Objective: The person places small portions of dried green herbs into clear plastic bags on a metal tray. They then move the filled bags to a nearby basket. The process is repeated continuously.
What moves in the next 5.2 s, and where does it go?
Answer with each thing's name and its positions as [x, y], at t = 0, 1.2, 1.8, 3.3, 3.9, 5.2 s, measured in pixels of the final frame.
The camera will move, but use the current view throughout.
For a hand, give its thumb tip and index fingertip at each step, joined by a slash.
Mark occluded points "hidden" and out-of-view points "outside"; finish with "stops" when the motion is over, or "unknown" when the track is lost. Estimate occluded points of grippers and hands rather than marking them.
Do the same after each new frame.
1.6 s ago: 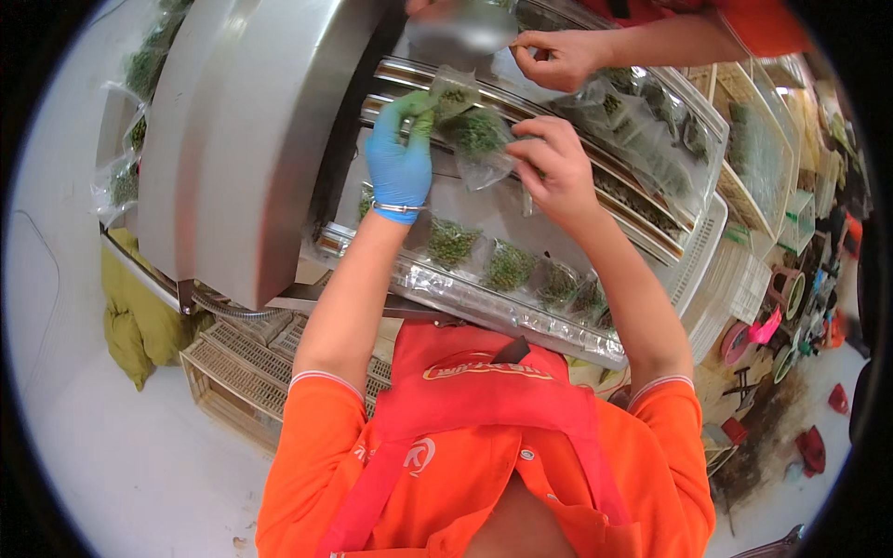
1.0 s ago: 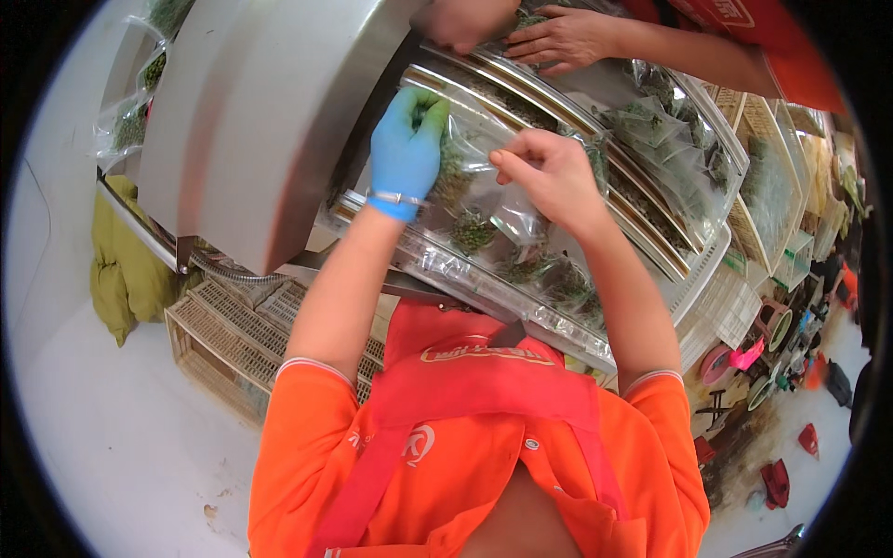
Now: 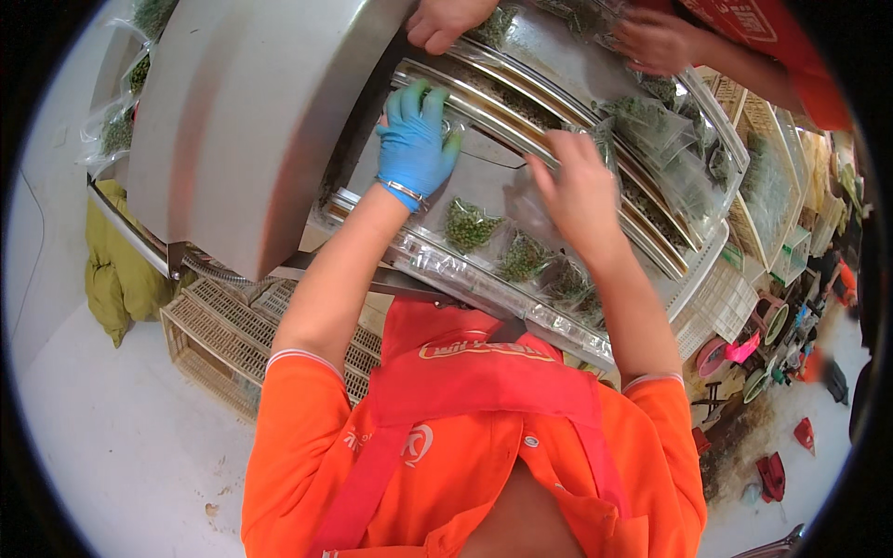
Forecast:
clear bag of green herbs: [444, 137] [422, 127] stops
clear bag of green herbs: [601, 146] [503, 199] [486, 175] [488, 157] stops
left hand: [454, 131]/[449, 89] [498, 147]/[493, 139] [471, 191]/[500, 150] [522, 225]/[551, 189] [460, 170]/[438, 113] [538, 199]/[547, 133]
right hand: [533, 158]/[550, 141] [554, 180]/[553, 166] [555, 156]/[567, 148] [597, 200]/[606, 193] [659, 292]/[678, 286] [683, 243]/[708, 230]

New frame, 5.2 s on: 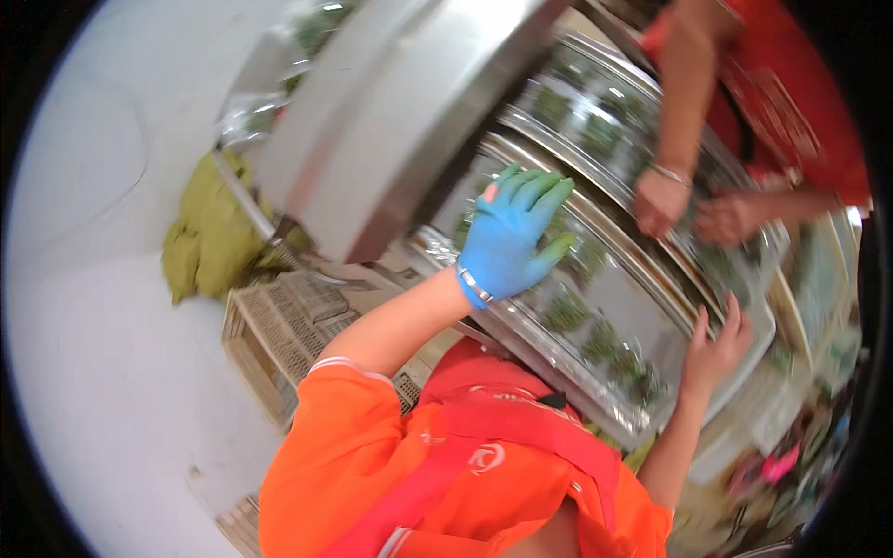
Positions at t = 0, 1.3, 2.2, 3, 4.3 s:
clear bag of green herbs: hidden [608, 309] [612, 285] [623, 291] [623, 291]
clear bag of green herbs: hidden hidden hidden [259, 116] [649, 324]
clear bag of green herbs: hidden [655, 354] [654, 329] [683, 334] [669, 353]
left hand: [565, 238]/[570, 182] [616, 272]/[618, 264] [613, 308]/[632, 274] [239, 117]/[222, 148] [647, 309]/[669, 274]
right hand: [708, 299]/[729, 284] [647, 312]/[650, 312] [650, 270]/[659, 264] [704, 343]/[719, 325] [668, 322]/[683, 318]

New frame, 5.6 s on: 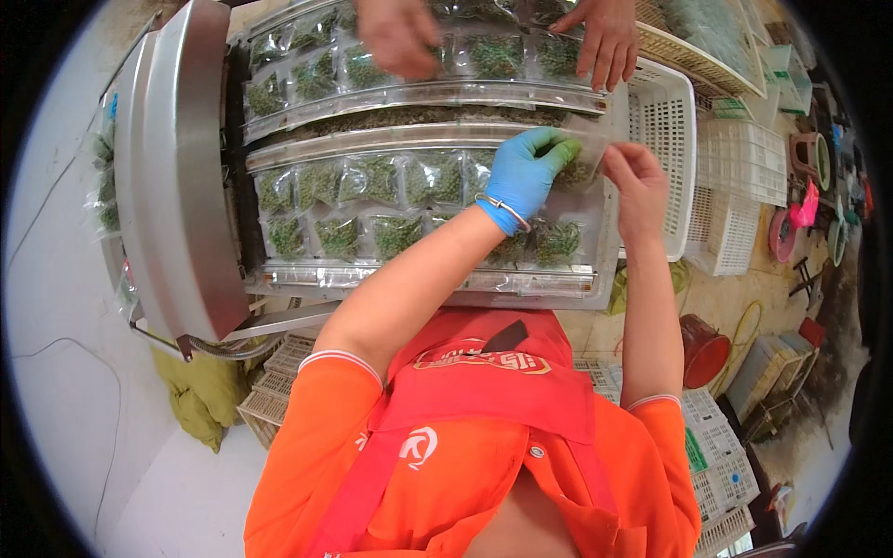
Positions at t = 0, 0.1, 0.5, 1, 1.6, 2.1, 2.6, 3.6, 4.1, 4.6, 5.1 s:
clear bag of green herbs: [575, 167] [574, 192] [564, 203] [569, 184] [498, 228] [392, 295] hidden hidden hidden hidden hidden
steel vacuum sealer lid: [167, 181] [167, 181] [167, 181] [167, 181] [167, 181] [176, 167] [150, 211] [417, 139] [291, 157] stops
vacuum-sealed herb packet: hidden hidden hidden hidden hidden hidden hidden hidden [177, 242] [177, 242] [155, 250]
vacuum-sealed herb packet: hidden hidden hidden hidden hidden hidden hidden hidden [178, 292] [203, 256] hidden
left hand: [572, 147]/[573, 142] [565, 143]/[568, 141] [568, 192]/[564, 146] [558, 198]/[572, 158] [173, 328]/[152, 323] [165, 305]/[169, 312] [156, 395]/[145, 396] [343, 348]/[340, 331] [209, 287]/[191, 266] [181, 272]/[160, 257] [146, 245]/[147, 237]
right hand: [610, 149]/[609, 145] [624, 158]/[623, 158] [612, 171]/[617, 152] [605, 167]/[604, 153] [444, 221]/[431, 175] [200, 334]/[194, 325] [208, 441]/[213, 428] [469, 343]/[484, 355] [214, 352]/[211, 352] [229, 254]/[208, 228] [164, 263]/[153, 244]

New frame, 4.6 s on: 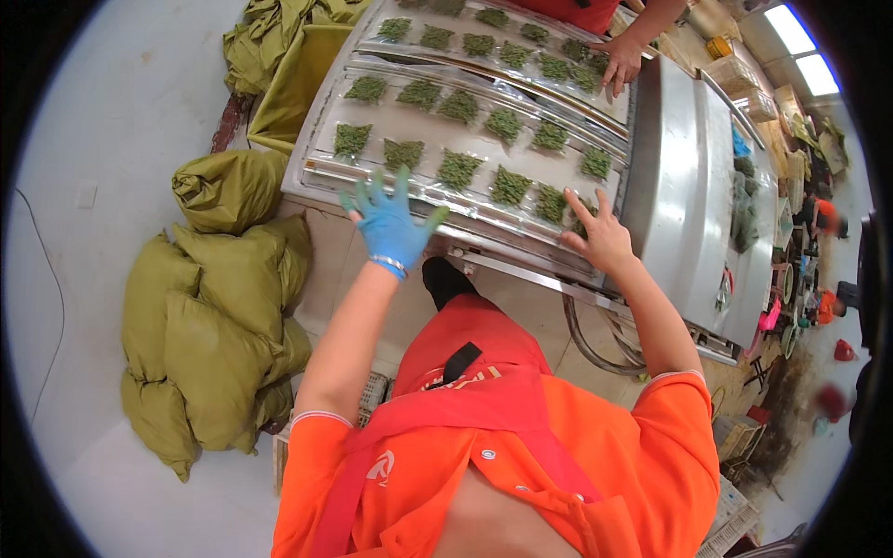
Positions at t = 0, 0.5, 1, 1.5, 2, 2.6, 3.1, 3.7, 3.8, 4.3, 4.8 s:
vacuum-sealed herb packet: [352, 139] [307, 130] hidden hidden hidden hidden hidden hidden hidden hidden hidden
vacuum-sealed herb packet: [402, 153] [340, 138] hidden hidden hidden hidden hidden hidden hidden hidden hidden
vacuum-sealed herb packet: [458, 169] [362, 150] hidden hidden hidden hidden hidden hidden hidden hidden hidden
vacuum-sealed herb packet: [367, 89] [367, 89] [377, 97] [354, 106] hidden hidden hidden hidden hidden hidden hidden
vacuum-sealed herb packet: [419, 93] [419, 93] [419, 93] [391, 107] hidden hidden hidden hidden hidden hidden hidden
vacuum-sealed herb packet: [459, 106] [459, 106] [462, 110] [459, 116] [335, 97] hidden hidden hidden hidden hidden hidden
vacuum-sealed herb packet: [502, 124] [502, 124] [502, 124] [502, 124] [400, 135] hidden hidden hidden hidden hidden hidden
vacuum-sealed herb packet: [550, 135] [550, 135] [550, 135] [550, 135] [446, 135] hidden hidden hidden hidden hidden hidden
vacuum-sealed herb packet: [596, 162] [596, 162] [596, 162] [596, 163] [495, 143] [371, 127] hidden hidden hidden hidden hidden
clear bag of green herbs: [723, 293] [723, 293] [723, 293] [723, 293] [723, 293] [723, 293] [723, 293] [723, 293] [723, 293] [725, 278] [377, 156]
left hand: [444, 210]/[401, 166] [305, 135]/[293, 129] [377, 135]/[388, 96] [460, 161]/[488, 126] [391, 166]/[419, 148] [352, 139]/[383, 118] [283, 85]/[299, 57] [368, 164]/[387, 133] [377, 178]/[400, 148] [381, 193]/[395, 163] [374, 143]/[390, 154]
right hand: [568, 233]/[568, 192] [372, 178]/[364, 139] [425, 128]/[441, 98] [550, 155]/[579, 136] [436, 161]/[451, 134] [390, 201]/[411, 185] [377, 330]/[395, 330] [563, 290]/[574, 283] [643, 298]/[655, 295] [726, 275]/[729, 276] [368, 169]/[370, 156]

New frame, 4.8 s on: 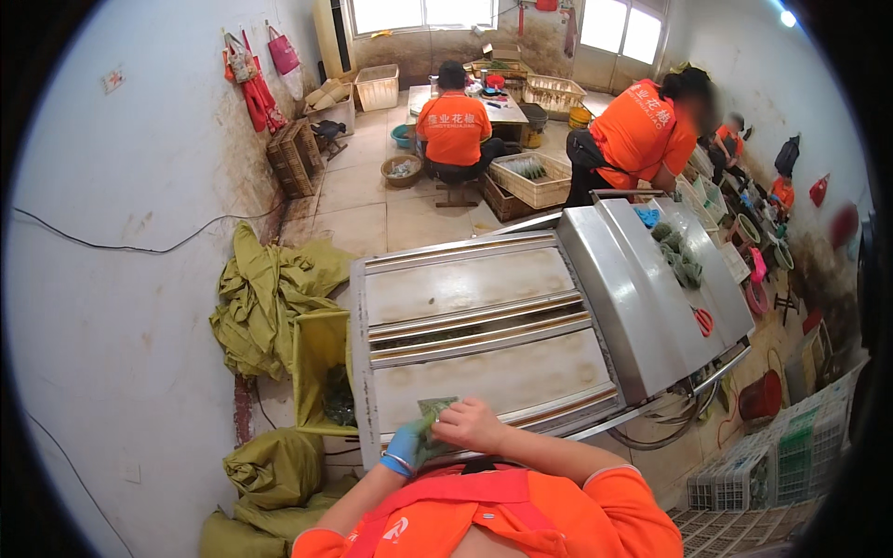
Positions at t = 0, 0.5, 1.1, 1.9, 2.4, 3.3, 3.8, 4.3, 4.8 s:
clear bag of green herbs: [438, 423] [412, 427] [415, 415] stops
clear bag of green herbs: hidden hidden hidden hidden [467, 352] [452, 411] stops
left hand: [428, 414]/[441, 415] [401, 444]/[415, 434] [407, 441]/[399, 416] [408, 434]/[419, 411] [429, 429]/[422, 397] [439, 431]/[433, 406] [440, 421]/[458, 401] [437, 427]/[455, 404] [438, 432]/[456, 403]
right hand: [442, 436]/[439, 428] [436, 439]/[444, 432] [438, 425]/[435, 421] [438, 440]/[435, 433] [484, 374]/[478, 354] [474, 417]/[474, 411] [479, 447]/[475, 432] [479, 435]/[478, 431] [473, 442]/[470, 436]

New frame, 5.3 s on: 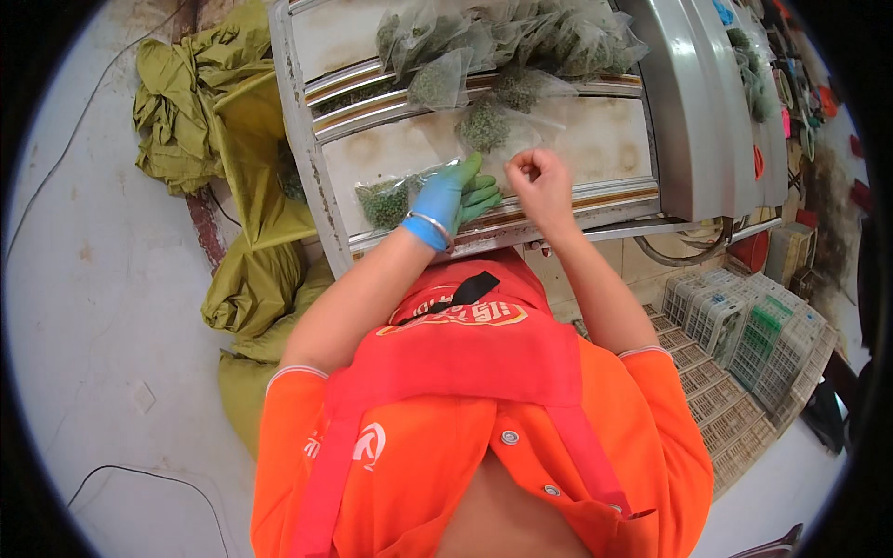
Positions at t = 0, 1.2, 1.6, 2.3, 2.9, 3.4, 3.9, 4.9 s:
clear bag of green herbs: [486, 130] [491, 177] [492, 179] hidden hidden hidden hidden hidden
clear bag of green herbs: [520, 89] [520, 89] [520, 89] [516, 105] [549, 161] [551, 163] [573, 165] hidden
left hand: [475, 159]/[483, 167] [476, 195]/[501, 175] [475, 206]/[502, 177] [513, 127]/[515, 135] [526, 193]/[515, 159] [526, 185]/[557, 161] [554, 204]/[569, 153] [566, 113]/[569, 125]
right hand: [505, 165]/[514, 169] [525, 229]/[523, 209] [532, 217]/[531, 212] [542, 132]/[560, 118] [564, 175]/[562, 162] [562, 218]/[563, 196] [590, 156]/[599, 141] [628, 138]/[624, 130]

